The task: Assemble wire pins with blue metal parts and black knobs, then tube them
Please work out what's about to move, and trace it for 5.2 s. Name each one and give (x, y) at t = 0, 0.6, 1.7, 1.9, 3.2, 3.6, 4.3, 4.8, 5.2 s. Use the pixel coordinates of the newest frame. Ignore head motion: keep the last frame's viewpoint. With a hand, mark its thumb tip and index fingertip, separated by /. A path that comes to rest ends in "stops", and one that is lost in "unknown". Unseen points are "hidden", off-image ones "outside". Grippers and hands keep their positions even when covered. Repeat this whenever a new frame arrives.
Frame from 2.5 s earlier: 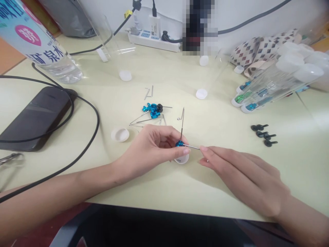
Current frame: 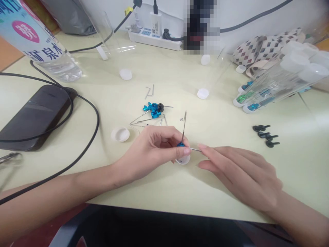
blue metal part with bent wire pin: (181, 145) (183, 145) (184, 149) (185, 150) (184, 148) (187, 151) (178, 127) (179, 132) (178, 129)
thin silver hex key: (195, 150) (195, 150) (197, 155) (197, 155) (198, 151) (201, 154) (207, 140) (203, 148) (200, 144)
left hand: (193, 152)/(190, 153) (193, 155)/(190, 152) (196, 159)/(193, 157) (196, 161)/(193, 158) (195, 162)/(191, 157) (197, 166)/(192, 159) (181, 124)/(188, 124) (180, 135)/(183, 134) (180, 135)/(182, 129)
right hand: (210, 163)/(202, 156) (220, 166)/(205, 158) (214, 162)/(208, 164) (217, 165)/(208, 165) (207, 158)/(206, 158) (211, 158)/(211, 160) (215, 143)/(215, 147) (208, 146)/(201, 148) (207, 137)/(200, 135)

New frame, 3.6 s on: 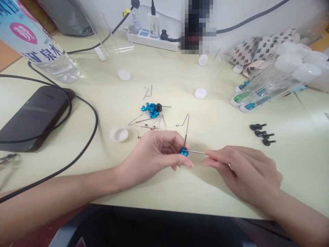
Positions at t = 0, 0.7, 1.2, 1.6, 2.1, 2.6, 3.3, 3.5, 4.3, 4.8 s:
blue metal part with bent wire pin: (184, 150) (176, 127) (177, 132) (176, 128) (184, 128) (189, 140) (189, 141) (179, 127) (169, 114) (170, 113)
thin silver hex key: (198, 152) (204, 139) (201, 146) (197, 143) (208, 139) (205, 141) (203, 145) (218, 127) (244, 46) (221, 64)
left hand: (195, 164)/(190, 157) (179, 124)/(185, 124) (178, 135)/(181, 133) (178, 135)/(180, 128) (187, 136)/(189, 131) (196, 152)/(190, 150) (194, 149)/(186, 151) (187, 132)/(183, 133) (173, 119)/(170, 122) (175, 117)/(173, 118)
right hand: (208, 157)/(208, 159) (212, 142)/(212, 146) (205, 145)/(199, 147) (205, 136)/(198, 134) (221, 138)/(221, 135) (219, 145)/(217, 142) (218, 152)/(208, 151) (242, 139)/(231, 134) (233, 41)/(223, 49) (211, 64)/(215, 68)

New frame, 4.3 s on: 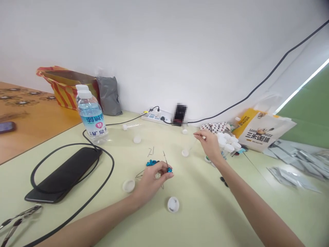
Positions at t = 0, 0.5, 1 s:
thin silver hex key: (202, 137) (194, 142) hidden
right hand: (196, 135)/(194, 136) (190, 142)/(192, 143) (211, 152)/(216, 159)

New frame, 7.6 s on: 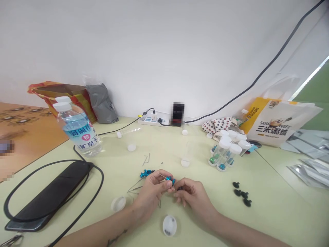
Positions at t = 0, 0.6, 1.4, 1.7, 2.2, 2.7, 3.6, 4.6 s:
blue metal part with bent wire pin: (170, 180) (173, 181) (173, 182) (173, 183) stops
black knob: (179, 189) (183, 181) (183, 184) (183, 185) stops
left hand: (173, 182)/(172, 179) (176, 184)/(176, 180) (176, 186)/(176, 180) (176, 187)/(176, 181) (176, 189)/(175, 183) (178, 191)/(175, 184) (177, 189)/(175, 185) (177, 192)/(175, 183)
right hand: (177, 193)/(175, 193) (184, 186)/(183, 181) (185, 190)/(182, 182) (185, 190)/(184, 181) (186, 193)/(184, 188) (185, 194)/(183, 190) (187, 192)/(184, 188) (185, 193)/(183, 185)

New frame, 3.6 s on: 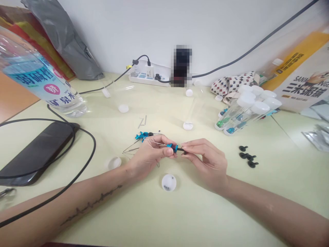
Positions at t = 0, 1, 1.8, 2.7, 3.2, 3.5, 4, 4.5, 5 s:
right hand: (187, 155)/(184, 152) (185, 156)/(184, 148) (184, 157)/(184, 150) (183, 157)/(184, 150) (185, 154)/(183, 151) (186, 151)/(187, 148) (187, 148)/(186, 151) (184, 151)/(179, 144) (179, 159)/(178, 146)

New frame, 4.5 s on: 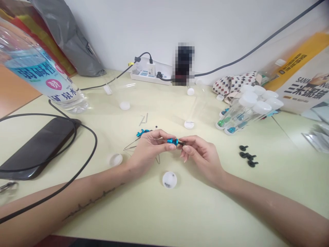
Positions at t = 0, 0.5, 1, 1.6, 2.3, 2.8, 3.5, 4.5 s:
blue metal part with bent wire pin: (172, 141) (174, 144) (171, 140) (171, 138) (173, 144) (174, 145) (173, 145) (175, 148)
black knob: (182, 143) (181, 148) (186, 143) (188, 144) (186, 147) (186, 150) (184, 151) (185, 148)
left hand: (177, 147)/(174, 141) (178, 150)/(175, 144) (175, 143)/(175, 138) (175, 142)/(175, 138) (176, 147)/(177, 142) (177, 148)/(177, 144) (178, 151)/(177, 145) (179, 154)/(178, 145)
right hand: (185, 148)/(180, 142) (180, 156)/(180, 144) (192, 145)/(181, 141) (191, 147)/(183, 141) (186, 154)/(187, 145) (186, 155)/(185, 150) (187, 156)/(185, 152) (185, 156)/(188, 149)

